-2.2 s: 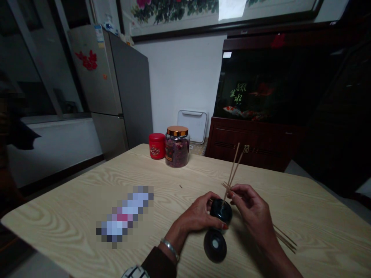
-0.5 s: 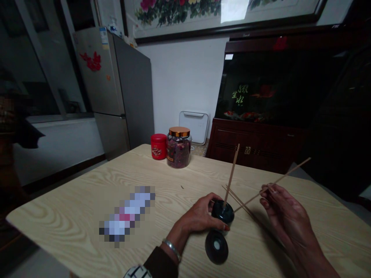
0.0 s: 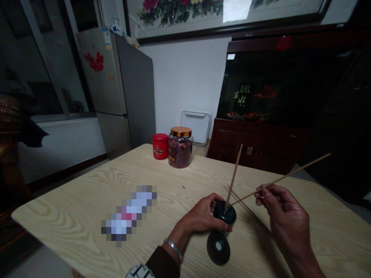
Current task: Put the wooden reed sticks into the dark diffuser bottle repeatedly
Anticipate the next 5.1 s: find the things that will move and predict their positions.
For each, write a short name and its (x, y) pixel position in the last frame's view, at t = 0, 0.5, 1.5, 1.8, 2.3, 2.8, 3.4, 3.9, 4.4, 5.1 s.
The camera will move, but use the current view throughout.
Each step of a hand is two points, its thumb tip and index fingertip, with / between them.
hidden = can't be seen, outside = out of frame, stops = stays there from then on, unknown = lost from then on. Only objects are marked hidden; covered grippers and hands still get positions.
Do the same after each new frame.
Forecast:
wooden reed stick: (279, 179) (242, 177) (242, 174) (242, 174) (242, 174) (242, 174) hidden hidden hidden hidden
wooden reed stick: hidden hidden (243, 208) (252, 198) (274, 185) (256, 174) (246, 179) stops
wooden reed stick: hidden hidden hidden hidden hidden hidden hidden (246, 210) (256, 191) (273, 182)
right hand: (262, 189)/(263, 189) (235, 199)/(233, 200) (255, 214)/(253, 217) (256, 203)/(253, 202) (270, 190)/(271, 187) (246, 188)/(245, 185) (252, 204)/(251, 207) (254, 213)/(253, 217) (259, 198)/(257, 196) (267, 187)/(269, 185)

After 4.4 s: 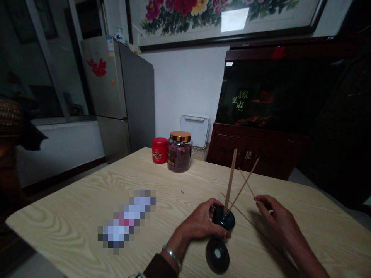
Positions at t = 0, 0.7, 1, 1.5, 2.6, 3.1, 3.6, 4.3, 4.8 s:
dark glass diffuser bottle: (224, 221) (224, 221) (224, 221) (223, 222) (223, 220) (223, 220) (223, 221) (220, 214) (221, 197)
wooden reed stick: (254, 196) (270, 188) (264, 184) (239, 186) (238, 185) (238, 185) (238, 185) hidden hidden
wooden reed stick: (246, 218) (246, 218) (246, 218) (246, 218) (248, 211) (271, 188) (262, 179) hidden hidden
bunch of wooden reed sticks: hidden hidden hidden hidden hidden hidden hidden (232, 175) (231, 164)
left hand: (230, 242)/(224, 209) (230, 242)/(223, 210) (230, 242)/(223, 209) (230, 241)/(225, 209) (230, 241)/(224, 209) (230, 242)/(224, 210) (230, 242)/(224, 210) (227, 228)/(222, 201) (219, 209)/(211, 193)
right hand: (258, 204)/(256, 201) (265, 192)/(267, 190) (255, 192)/(255, 189) (231, 204)/(230, 204) (253, 216)/(253, 221) (267, 194)/(267, 189) (249, 191)/(249, 188) (228, 229)/(225, 200) (219, 201)/(222, 186)

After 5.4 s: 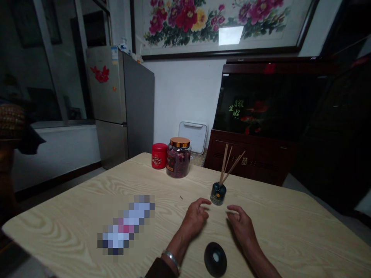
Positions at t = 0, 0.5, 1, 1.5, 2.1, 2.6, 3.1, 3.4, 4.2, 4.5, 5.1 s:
dark glass diffuser bottle: (218, 194) (218, 194) (218, 194) (218, 194) (218, 194) (218, 194) (218, 194) (219, 194) (219, 217) stops
round black lid: (215, 259) (215, 259) (215, 259) (215, 259) (215, 259) (215, 259) (215, 259) (215, 259) (216, 260) (228, 194) (223, 201)
bunch of wooden reed sticks: (228, 164) (228, 164) (228, 164) (228, 164) (227, 164) (262, 158) (257, 234) (257, 236) (253, 245) stops
left hand: (212, 214)/(212, 205) (221, 190)/(211, 149) (220, 194)/(209, 155) (208, 201)/(202, 167) (211, 201)/(208, 191) (210, 202)/(208, 191) (209, 203)/(208, 192) (208, 205)/(206, 191) (225, 232)/(221, 205) stops
right hand: (229, 212)/(227, 210) (313, 191)/(290, 148) (310, 204)/(283, 159) (282, 204)/(266, 170) (217, 176)/(217, 179) (254, 163)/(254, 170) (267, 243)/(266, 233) (216, 194)/(219, 181) outside/(207, 249) (226, 200)/(228, 186) (220, 207)/(217, 194)

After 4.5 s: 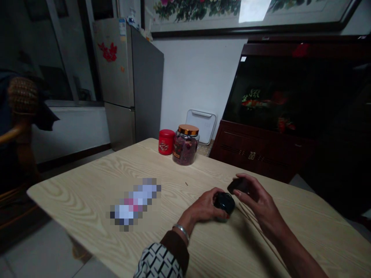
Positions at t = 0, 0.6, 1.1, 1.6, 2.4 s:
round black lid: (238, 186) (231, 192) stops
right hand: (238, 192)/(240, 178) (229, 197)/(225, 185) (231, 186)/(227, 171) (240, 179)/(239, 172) (229, 198)/(225, 187)

